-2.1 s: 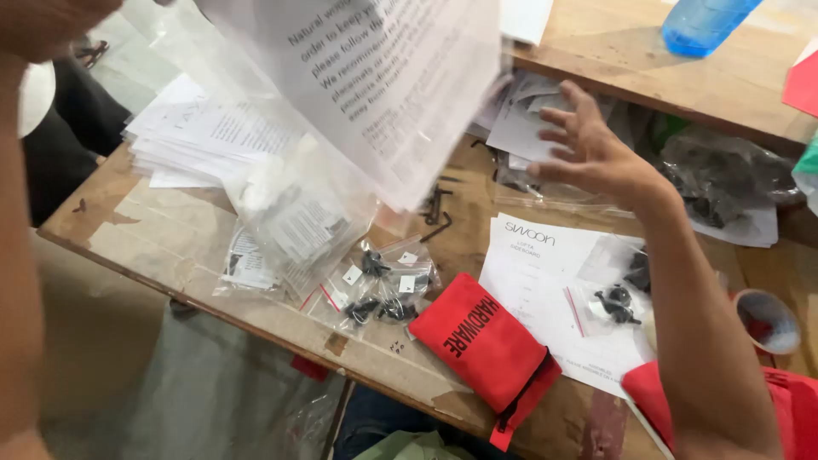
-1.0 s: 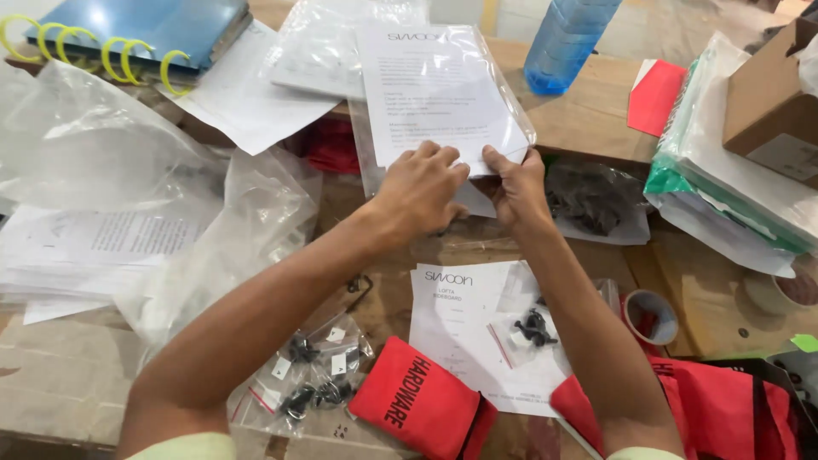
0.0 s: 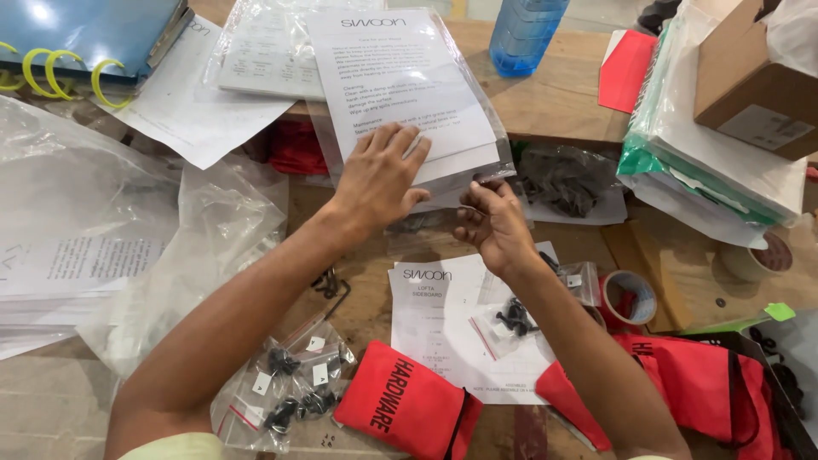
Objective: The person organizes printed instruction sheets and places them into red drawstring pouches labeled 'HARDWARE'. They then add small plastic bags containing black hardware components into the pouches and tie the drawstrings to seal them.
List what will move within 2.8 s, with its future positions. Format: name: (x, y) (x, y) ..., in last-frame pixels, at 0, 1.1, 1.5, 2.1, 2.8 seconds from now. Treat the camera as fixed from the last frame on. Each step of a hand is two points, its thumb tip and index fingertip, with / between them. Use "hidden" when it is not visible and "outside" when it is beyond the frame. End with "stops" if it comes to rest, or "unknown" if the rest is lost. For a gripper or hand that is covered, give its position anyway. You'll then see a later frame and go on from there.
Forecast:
clear plastic sleeve of printed sheets: (403, 102) (389, 102) (382, 97) (385, 102) (377, 108)
left hand: (422, 194)/(423, 139) (415, 136)/(405, 133) (409, 135)/(405, 134) (395, 161)/(399, 155) (385, 171)/(386, 175)
right hand: (476, 184)/(479, 184) (442, 165)/(421, 134) (438, 162)/(424, 134) (434, 164)/(428, 143) (431, 174)/(418, 160)

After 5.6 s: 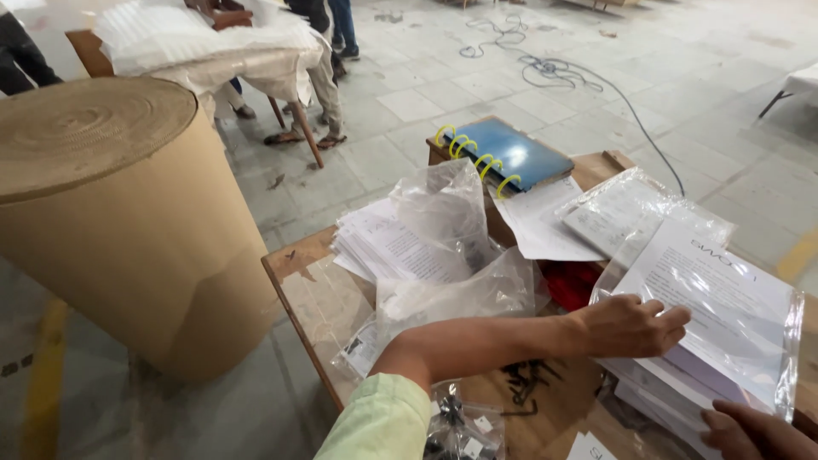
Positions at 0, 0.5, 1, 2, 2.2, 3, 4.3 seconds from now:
clear plastic sleeve of printed sheets: (709, 313) (696, 297) (687, 287) (726, 374) stops
printed wood care sheet: (716, 313) (713, 324) (663, 289) (575, 309) (619, 396) outside (558, 404)
printed sideboard instruction sheet: (591, 448) (591, 448) (591, 448) (591, 448) (591, 448) (591, 448) outside
left hand: (669, 328)/(659, 323) (673, 376)/(670, 372) (718, 415)/(734, 407) (501, 361)/(514, 348) outside/(570, 450) outside outside

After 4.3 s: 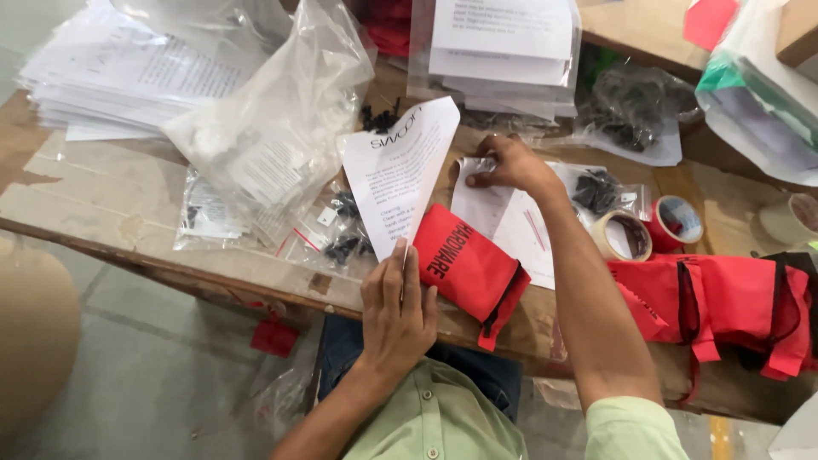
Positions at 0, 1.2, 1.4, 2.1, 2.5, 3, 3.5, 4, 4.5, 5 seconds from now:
printed wood care sheet: (396, 172) (416, 156) (428, 161) (440, 163) (418, 126) (366, 44) (491, 262) (519, 273) (663, 222) (570, 177)
printed sideboard instruction sheet: (511, 224) (514, 212) (530, 205) (548, 178) (493, 98) (557, 183) (574, 311) (605, 393) (736, 242) (614, 184)
left hand: (431, 287)/(408, 249) (493, 275)/(448, 221) (506, 277)/(469, 216) (533, 292)/(474, 215) (422, 174)/(424, 173) (355, 134)/(371, 129) (453, 362)/(466, 360) (460, 391)/(482, 344) (525, 228)/(511, 191) (495, 146)/(486, 131)
right hand: (471, 184)/(478, 154) (493, 153)/(501, 139) (520, 133)/(529, 126) (543, 81)/(565, 72) (572, 87)/(605, 6) (585, 222)/(578, 209) (555, 269)/(542, 259) (575, 276)/(566, 253) (653, 260)/(682, 242) (613, 202)/(626, 175)

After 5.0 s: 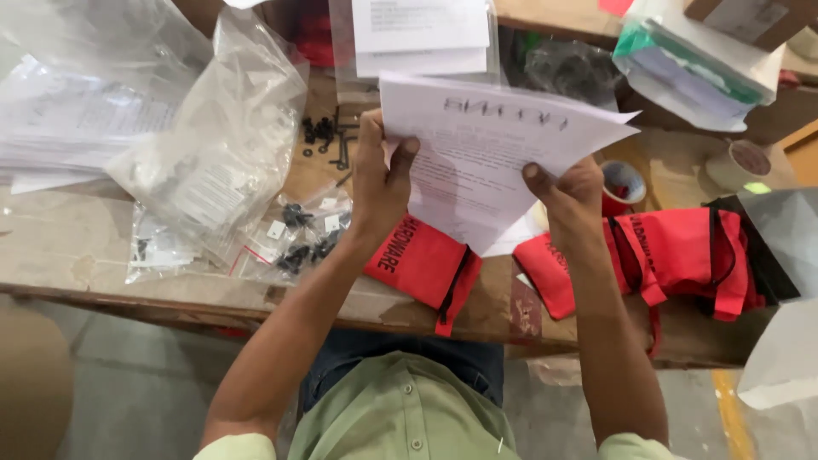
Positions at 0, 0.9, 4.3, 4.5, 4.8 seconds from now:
printed wood care sheet: (486, 153) (419, 248) (424, 337) (401, 274) (430, 327)
printed sideboard instruction sheet: (492, 147) (423, 247) (424, 337) (401, 274) (430, 327)
left hand: (413, 138)/(401, 125) (357, 222)/(379, 200) (357, 337)/(364, 348) (334, 321)/(344, 318) (375, 329)/(393, 317)
right hand: (530, 169)/(537, 143) (449, 312)/(442, 286) unknown

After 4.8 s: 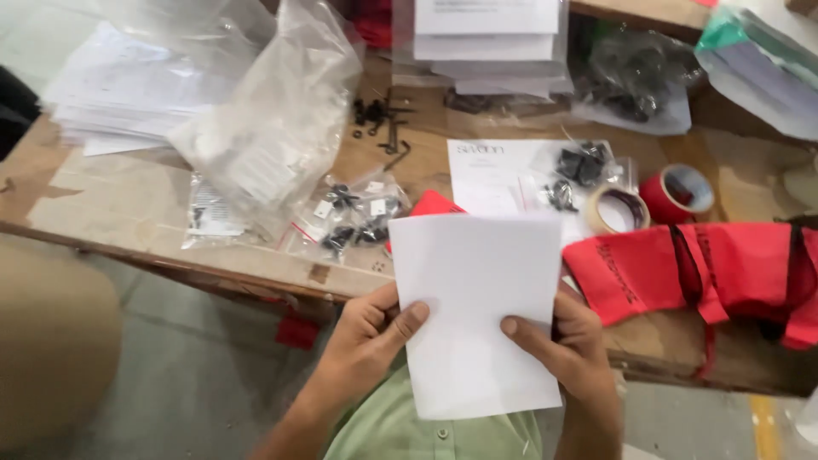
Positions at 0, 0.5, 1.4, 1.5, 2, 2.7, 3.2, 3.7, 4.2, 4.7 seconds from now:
printed wood care sheet: (476, 313) (483, 268) (486, 334) (488, 331) (508, 352) (454, 327) (455, 327) (504, 324) (464, 310) (496, 381)
printed sideboard instruction sheet: (476, 313) (483, 268) (486, 334) (488, 331) (508, 352) (454, 327) (455, 327) (504, 324) (464, 310) (496, 381)
left hand: (422, 307)/(440, 298) (432, 277)/(446, 268) (477, 344)/(494, 299) (467, 342)/(488, 300) (464, 339)/(472, 313) (436, 332)/(438, 314) (434, 334)/(459, 319) (460, 345)/(477, 325) (431, 324)/(430, 315) (427, 365)/(465, 347)
right hand: (511, 321)/(516, 292) (478, 370)/(467, 355) (482, 317)/(502, 292) (483, 329)/(495, 302) (512, 332)/(528, 314) (507, 333)/(513, 320) (492, 332)/(499, 322) (599, 333)/(595, 323) (532, 327)/(568, 295) (526, 353)/(514, 334)

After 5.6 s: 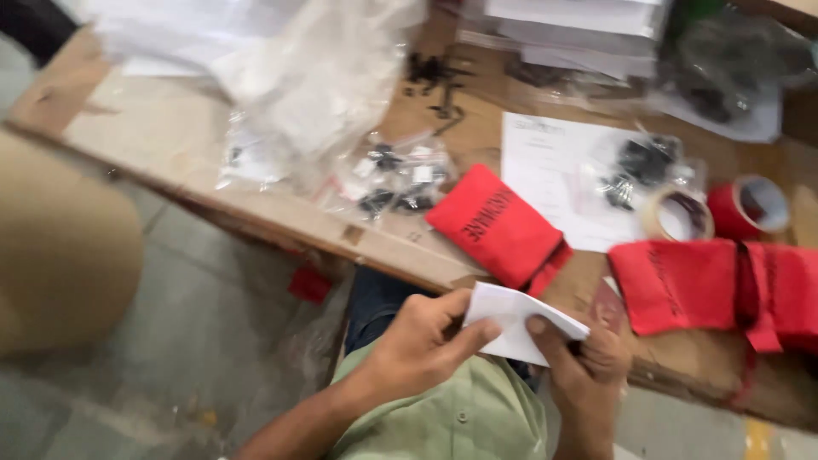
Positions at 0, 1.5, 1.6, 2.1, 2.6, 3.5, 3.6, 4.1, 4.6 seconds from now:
printed wood care sheet: (521, 325) (551, 267) (544, 265) (519, 281) (519, 303) (545, 287) (558, 273) hidden hidden
printed sideboard instruction sheet: (521, 325) (551, 267) (544, 265) (519, 281) (519, 303) (545, 287) (558, 273) hidden hidden
red HARDWARE pouch: (498, 230) (497, 207) (500, 205) (491, 206) (471, 220) (497, 226) (498, 223) (479, 230) (507, 201)
left hand: (496, 327)/(498, 317) (531, 230)/(522, 223) (532, 231)/(524, 223) (532, 242)/(527, 239) (518, 269)/(514, 260) (515, 302)/(525, 280) (516, 301)/(527, 275) (520, 295)/(529, 282) (512, 290)/(534, 283)
right hand: (540, 323)/(543, 312) (558, 276)/(544, 269) (545, 276)/(539, 264) (517, 303)/(526, 257) (514, 296)/(520, 273) (546, 265)/(543, 256) (549, 261)/(545, 253) (521, 271)/(513, 260) (520, 260)/(522, 249)

